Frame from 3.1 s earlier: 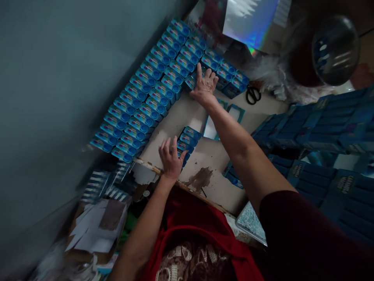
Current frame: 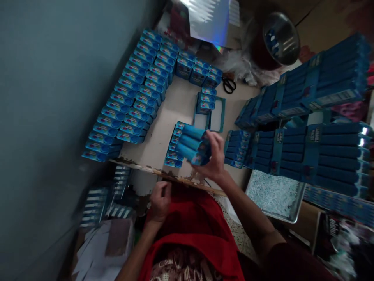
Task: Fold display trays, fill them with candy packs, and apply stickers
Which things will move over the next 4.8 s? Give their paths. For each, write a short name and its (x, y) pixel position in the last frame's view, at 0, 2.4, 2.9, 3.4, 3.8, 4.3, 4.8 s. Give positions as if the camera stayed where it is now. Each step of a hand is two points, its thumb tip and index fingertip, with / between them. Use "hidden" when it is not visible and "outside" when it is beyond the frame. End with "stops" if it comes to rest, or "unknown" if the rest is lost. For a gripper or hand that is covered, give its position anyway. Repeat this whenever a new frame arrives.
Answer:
display tray filled with blue candy packs: (175, 147) (175, 147) (175, 147) (198, 149) (280, 153) (278, 149) (278, 149)
teal display tray: (202, 117) (248, 151) (240, 146) stops
teal display tray: (217, 115) (217, 115) (217, 115) (217, 115) (217, 115) (216, 116) (174, 136)
bunch of blue candy packs: (207, 99) (267, 137) (267, 138) (267, 138) hidden hidden hidden
bunch of blue candy packs: (195, 145) (262, 161) (264, 159) (264, 159) hidden hidden hidden
left hand: (185, 184)/(177, 163) (272, 133)/(261, 131) (196, 171)/(190, 179) (192, 143)/(184, 147) (294, 135)/(283, 123) (211, 133)/(212, 130) (165, 160)/(167, 156)
right hand: (188, 160)/(206, 129) (264, 166)/(255, 168) (235, 135)/(216, 141) (225, 142)/(221, 150) (298, 180)/(279, 175) (231, 185)/(226, 185) (140, 146)/(147, 128)

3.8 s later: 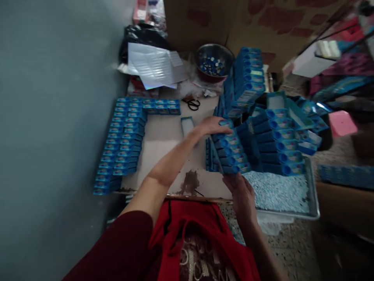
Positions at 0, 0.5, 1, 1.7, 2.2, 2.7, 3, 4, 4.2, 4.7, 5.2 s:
teal display tray: (188, 126) (188, 132) (155, 160) (149, 167) (148, 160) (155, 169) (153, 166) (153, 166) (153, 166) (156, 162) (161, 165)
bunch of blue candy packs: (124, 166) (124, 166) (124, 166) (124, 161) (143, 170) (152, 157) (153, 154) stops
bunch of blue candy packs: hidden hidden hidden hidden (125, 148) (125, 148) (125, 148) (134, 182) (154, 175) (158, 171) (160, 168)
left hand: (232, 133)/(227, 125) (189, 148)/(189, 144) (152, 182)/(155, 177) (119, 171)/(124, 163) (155, 179)/(149, 174) (156, 174)/(156, 167) (139, 170)/(136, 167) (130, 188)/(138, 184) (137, 183)/(143, 173) (148, 177)/(154, 170) (152, 168)/(153, 162)
right hand: (237, 172)/(232, 171) (198, 191)/(199, 192) (124, 177)/(129, 161) (123, 169)/(121, 156) (148, 177)/(143, 157) (158, 165)/(150, 147) (129, 158)/(130, 139) (133, 187)/(127, 172) (149, 194)/(147, 180) (158, 182)/(149, 175) (158, 175)/(149, 164)

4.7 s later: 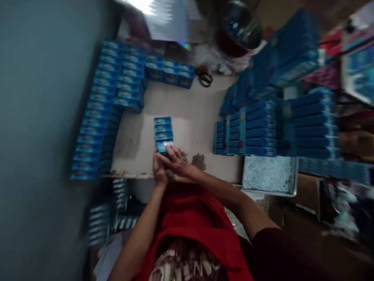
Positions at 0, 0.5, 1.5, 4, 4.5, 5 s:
teal display tray: (164, 142) (167, 146) (179, 148) (249, 126) hidden hidden
teal display tray: hidden hidden hidden hidden (130, 147) (121, 150)
bunch of blue candy packs: (163, 129) (163, 129) (201, 135) (272, 106) hidden hidden
bunch of blue candy packs: (165, 152) (167, 149) (168, 144) (270, 139) hidden hidden
left hand: (159, 159)/(160, 151) (158, 148)/(157, 143) (169, 147)/(164, 140) unknown
right hand: (166, 165)/(156, 157) (165, 158)/(155, 144) (208, 144)/(220, 126) unknown

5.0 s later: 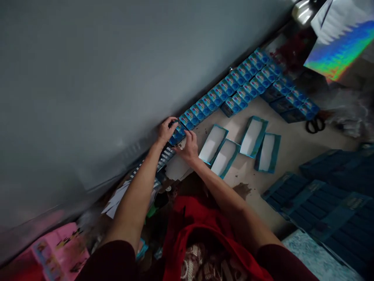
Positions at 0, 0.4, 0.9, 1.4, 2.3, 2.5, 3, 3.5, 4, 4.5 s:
bunch of blue candy packs: (176, 134) (174, 131) (219, 140) (217, 135) (222, 131) stops
bunch of blue candy packs: (190, 119) (190, 119) (190, 119) (190, 119) (185, 139) (201, 161) (210, 154) (211, 150) stops
bunch of blue candy packs: (206, 105) (206, 105) (206, 105) (206, 105) (206, 105) (206, 105) (206, 105) (206, 105) (205, 104) (240, 159)
left hand: (177, 123)/(178, 120) (174, 126)/(175, 122) (201, 151)/(197, 143) (196, 135)/(194, 132) (179, 129)/(180, 127) (199, 165)/(195, 153) (207, 154)/(205, 146) (207, 132)/(199, 124) (211, 95)/(208, 95) (198, 161)/(200, 159)
right hand: (174, 145)/(184, 131) (169, 140)/(174, 122) (214, 153)/(224, 131) (211, 141)/(218, 123) (184, 148)/(185, 132) (199, 170)/(196, 160) (204, 161)/(205, 150) (210, 147)/(215, 130) (203, 109)/(212, 96) (230, 170)/(261, 146)

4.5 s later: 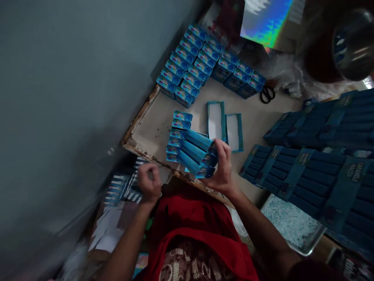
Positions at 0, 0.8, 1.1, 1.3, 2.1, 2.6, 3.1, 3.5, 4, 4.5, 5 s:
teal display tray: (193, 167) (193, 167) (193, 167) (193, 167) (193, 167) (193, 167) (193, 167) (203, 157) (201, 167) stops
teal display tray: (216, 121) (216, 121) (216, 121) (216, 121) (216, 121) (216, 121) (216, 121) (216, 121) (216, 121) (218, 128) (215, 124)
bunch of blue candy packs: (199, 154) (203, 142) (203, 142) (203, 142) (203, 142) (203, 142) (203, 142) (205, 137) (201, 148) (206, 152) (206, 152)
bunch of blue candy packs: (189, 90) (189, 90) (190, 85) (188, 90) (195, 178) (197, 165) (201, 157) (201, 163) (199, 176) stops
bunch of blue candy packs: hidden hidden hidden hidden (199, 71) (199, 71) (199, 71) (199, 71) (199, 71) (199, 71) (215, 82)
left hand: (158, 169)/(160, 166) (186, 157)/(190, 151) (180, 93)/(185, 90) (180, 97)/(184, 93) (188, 200)/(181, 175) (195, 169)/(192, 158) (194, 151)/(193, 147) (218, 139)/(218, 130) (216, 143)/(211, 132) (217, 128)/(221, 128) (209, 120)/(213, 122)
right hand: (193, 168)/(213, 134) (194, 115)/(203, 93) (182, 93)/(198, 78) (178, 93)/(193, 79) (195, 193)/(202, 176) (194, 175)/(193, 166) (196, 170)/(195, 151) (203, 80)/(216, 58) (188, 78)/(199, 57) (192, 79)/(202, 59) (209, 92)/(222, 59)

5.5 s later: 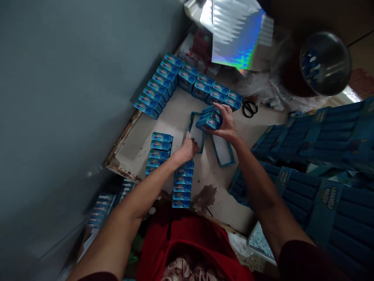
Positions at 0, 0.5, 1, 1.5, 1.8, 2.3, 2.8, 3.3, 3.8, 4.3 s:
teal display tray: (223, 148) (223, 148) (223, 148) (216, 145) (213, 141) (213, 139) (212, 144) stops
bunch of blue candy packs: (210, 119) (198, 120) stops
bunch of blue candy packs: (233, 101) (233, 101) (229, 101) (232, 133) (226, 125) (229, 121) stops
bunch of blue candy packs: (217, 94) (217, 94) (217, 94) (217, 94) (217, 94) (216, 94) (221, 139) (221, 134) stops
bunch of blue candy packs: (202, 87) (202, 87) (202, 87) (202, 87) (202, 87) (202, 87) (202, 87) (202, 87) (224, 126) (214, 151)
left hand: (193, 152)/(195, 153) (190, 148)/(191, 150) (193, 150)/(194, 151) (215, 162)/(214, 163) (209, 154)/(208, 156) (209, 153)/(208, 155) (201, 153)/(203, 144) (196, 151)/(198, 145) (186, 158)/(188, 154) (187, 152)/(188, 146)
right hand: (205, 128)/(212, 103) (200, 132)/(196, 108) (223, 107)/(234, 87) (226, 139)/(229, 122) (220, 131)/(220, 116) (212, 101)/(225, 81) (225, 148)/(229, 129) (209, 111)/(226, 88) (221, 139)/(228, 113) (216, 160)/(213, 146)

